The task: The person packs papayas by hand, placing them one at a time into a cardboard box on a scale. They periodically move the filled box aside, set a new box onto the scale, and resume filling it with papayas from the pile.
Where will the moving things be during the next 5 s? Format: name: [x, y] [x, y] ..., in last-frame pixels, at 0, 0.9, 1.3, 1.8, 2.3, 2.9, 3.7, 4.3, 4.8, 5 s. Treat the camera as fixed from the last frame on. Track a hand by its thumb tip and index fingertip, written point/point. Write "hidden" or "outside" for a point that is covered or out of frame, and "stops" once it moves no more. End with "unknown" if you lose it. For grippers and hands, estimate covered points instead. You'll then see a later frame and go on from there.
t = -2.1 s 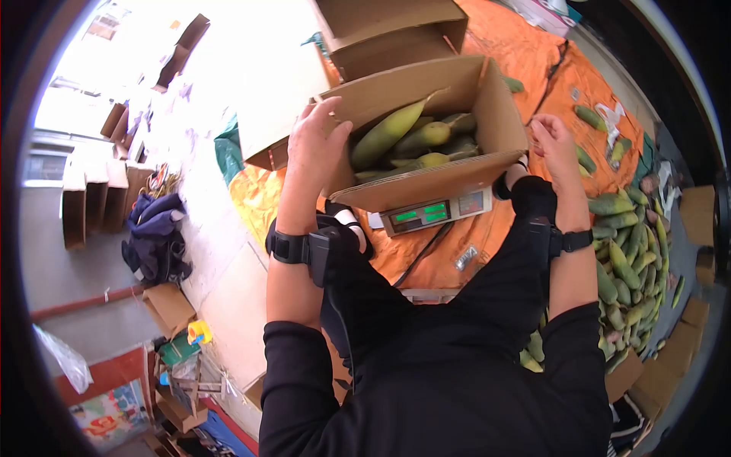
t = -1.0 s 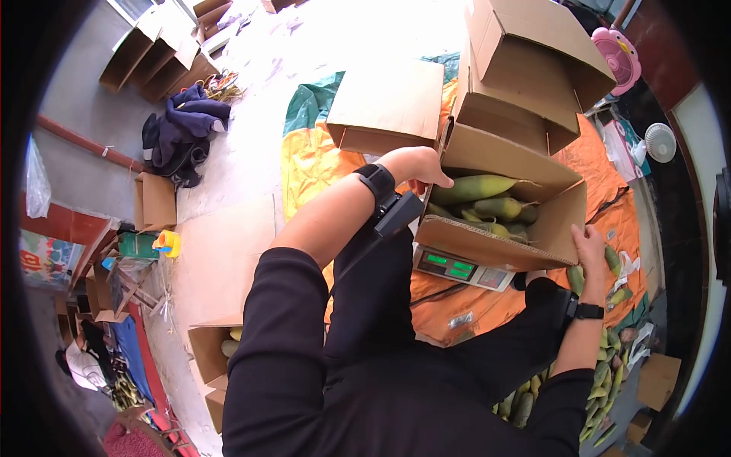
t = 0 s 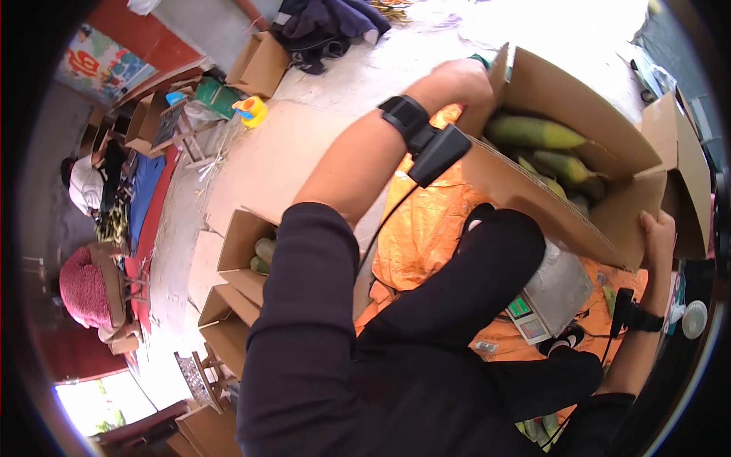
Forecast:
cardboard box of papayas: [560, 160] [314, 196] [316, 193] [316, 193] hidden hidden hidden hidden hidden hidden
open cardboard box: [547, 131] [547, 131] [547, 131] [547, 131] [547, 131] [547, 131] [542, 125] [538, 84] [649, 154] [658, 216]
left hand: [479, 100]/[470, 96] [251, 182]/[245, 184] [248, 185]/[246, 188] [266, 170]/[259, 166] [489, 120]/[481, 110] [529, 139]/[525, 149] [528, 100]/[528, 104] [505, 94]/[494, 89] [598, 206]/[582, 166] [627, 251]/[616, 229]
right hand: [644, 214]/[639, 214] [365, 210]/[369, 215] [470, 174]/[467, 169] [598, 280]/[595, 275] [579, 299]/[580, 291] [585, 303]/[588, 300] [575, 295]/[579, 294] [572, 305]/[576, 301] [573, 321]/[578, 316] [570, 328]/[575, 316]

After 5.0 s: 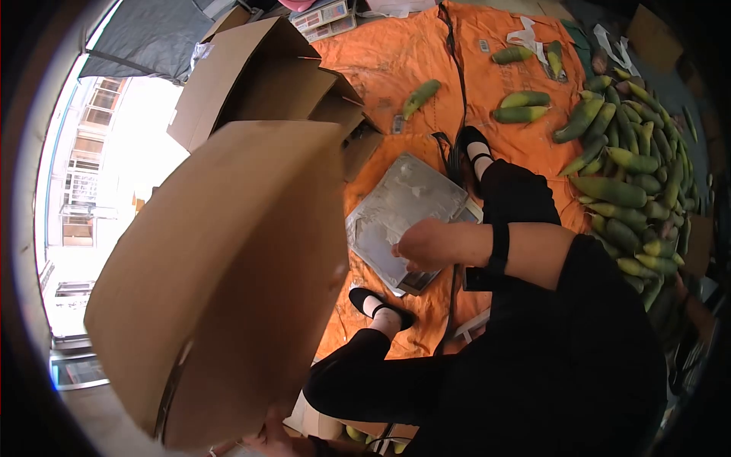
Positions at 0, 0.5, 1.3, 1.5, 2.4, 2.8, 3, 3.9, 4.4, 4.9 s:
open cardboard box: [223, 280] [356, 213] [378, 206] [374, 205] [375, 206] [379, 207] [378, 206] [368, 204] stops
large tapered green papaya: [609, 191] [609, 191] [609, 191] [609, 191] [609, 191] [605, 190] [603, 198] [568, 195] [413, 142] [267, 273]
left hand: [251, 407]/[249, 400] [369, 277]/[362, 270] [399, 247]/[394, 226] [403, 245]/[396, 226] [407, 244]/[393, 225] [405, 247]/[395, 223] [405, 247]/[394, 222] [405, 241]/[396, 219] [311, 297]/[250, 178] [166, 350]/[188, 282]
right hand: [412, 269]/[401, 255] [434, 276]/[419, 270] [452, 302]/[426, 287] [520, 248]/[492, 233] [613, 209]/[614, 197] [620, 194]/[621, 176] [615, 207]/[616, 188] [585, 231]/[591, 201] [543, 180]/[512, 94] [365, 260]/[299, 223]

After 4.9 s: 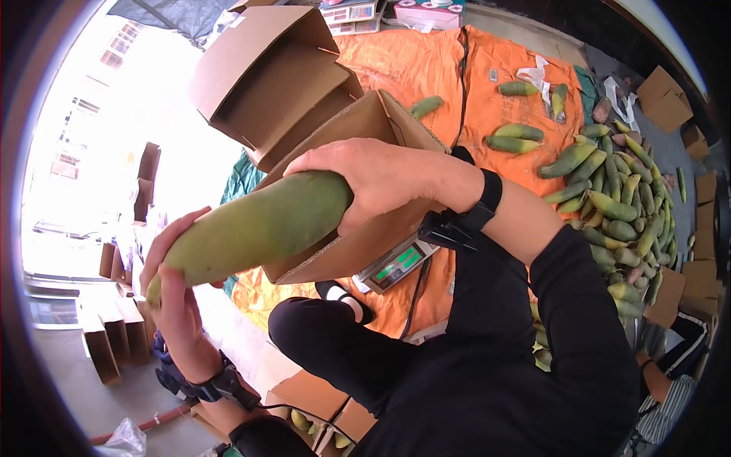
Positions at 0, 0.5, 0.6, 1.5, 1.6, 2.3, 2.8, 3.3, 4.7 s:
large tapered green papaya: [254, 228] [337, 205] [346, 199] hidden hidden hidden hidden hidden hidden
gray-green papaya: hidden hidden hidden [590, 278] [590, 278] [590, 278] [589, 281] [578, 262] [358, 201]
left hand: [156, 264]/[188, 214] [306, 179]/[305, 188] [322, 175]/[318, 185] [332, 235]/[330, 226] [338, 218]/[336, 210] [320, 246]/[319, 233] [318, 239]/[321, 231] [322, 243]/[326, 232] [317, 247]/[309, 221]
right hand: [343, 231]/[294, 187] [509, 166]/[506, 157] [521, 205]/[519, 197] [520, 297]/[519, 293] [522, 299]/[521, 295] [576, 270]/[578, 258] [569, 285]/[570, 276] [566, 263]/[573, 247] [469, 154]/[463, 133]

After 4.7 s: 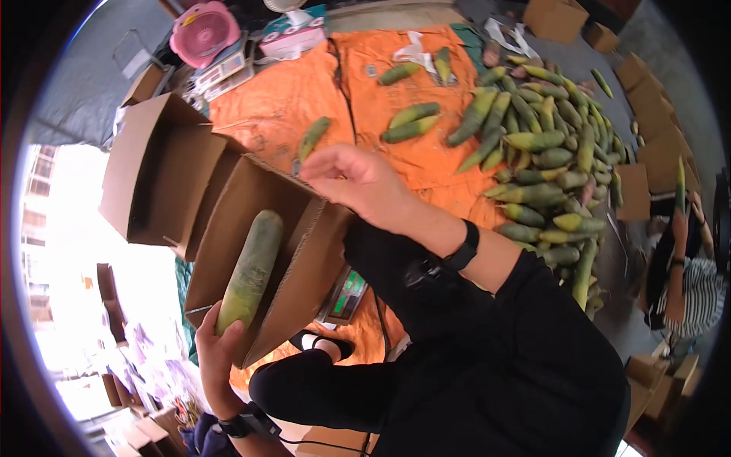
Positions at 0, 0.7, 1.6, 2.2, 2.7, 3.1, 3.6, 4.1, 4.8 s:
yellow-green papaya: [522, 261] [522, 261] [520, 267] [501, 239] [366, 155] [228, 284] [271, 255] [276, 262] [280, 268]
left hand: [240, 324]/[229, 301] [275, 307]/[278, 300] [243, 325]/[244, 318] [242, 323]/[244, 314] [262, 330]/[217, 293] [219, 328]/[227, 309] [250, 260]/[262, 256] [256, 302]/[259, 306] [252, 301]/[251, 296]
right hand: [318, 186]/[307, 168] [493, 289]/[497, 289] [514, 270]/[513, 264] [494, 248]/[500, 231] [362, 173]/[352, 118] [243, 288]/[212, 266] [411, 211]/[408, 195] [517, 255]/[517, 248] [525, 264]/[523, 261]

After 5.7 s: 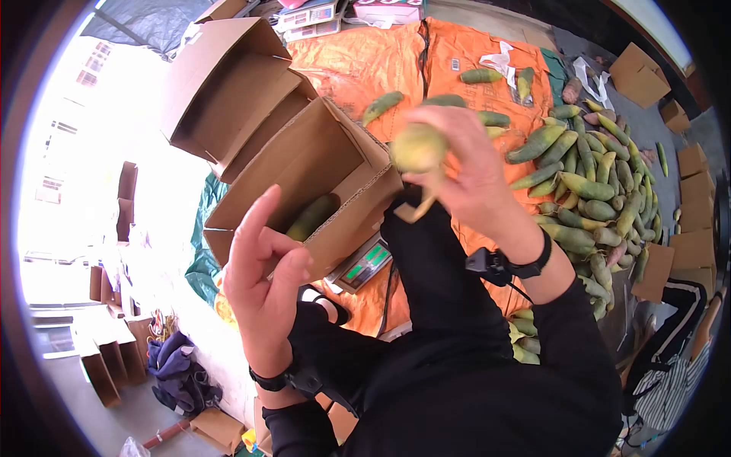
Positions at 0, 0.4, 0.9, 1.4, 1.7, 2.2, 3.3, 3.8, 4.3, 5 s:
long slender green papaya: [419, 150] [283, 185] [286, 227] [310, 202] hidden hidden hidden hidden hidden hidden
plump pale green papaya: [508, 329] [508, 329] [508, 329] [508, 329] [508, 329] hidden [496, 95] [275, 193] [284, 234] hidden
left hand: [292, 246]/[277, 196] [219, 262]/[209, 232] [253, 215]/[261, 210] [269, 203]/[275, 197] [263, 237]/[268, 228] [343, 270]/[348, 262] [355, 257]/[346, 223] [260, 257]/[265, 260] [268, 222]/[268, 244] [263, 227]/[270, 229]
right hand: [412, 173]/[413, 117] [263, 231]/[239, 199] [324, 219]/[315, 186] [525, 265]/[528, 261] [500, 319]/[506, 313] [477, 328]/[478, 318] [519, 102]/[511, 58] [297, 145]/[289, 151] [432, 159]/[416, 158] [506, 305]/[508, 307]

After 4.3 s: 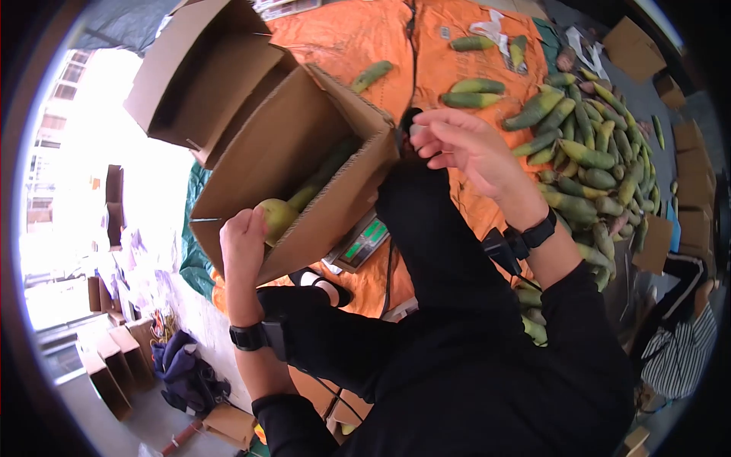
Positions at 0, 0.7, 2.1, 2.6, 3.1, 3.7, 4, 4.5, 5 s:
green papaya with yellow tip: hidden hidden [541, 292] [545, 153] [347, 166] [278, 190] [288, 187] hidden hidden
left hand: [257, 207]/[259, 231] [251, 212]/[260, 214] [374, 272]/[376, 256] [369, 261]/[372, 244] [320, 245]/[249, 194] [261, 222]/[245, 204] [274, 209]/[267, 196] [273, 222]/[277, 217] [275, 219]/[279, 215]
right hand: [439, 122]/[419, 122] [511, 277]/[513, 278] [529, 283]/[528, 274] [582, 158]/[582, 145] [431, 123]/[402, 91] [512, 173]/[509, 168] [514, 266]/[517, 263] [489, 276]/[490, 266] [488, 278]/[486, 270]

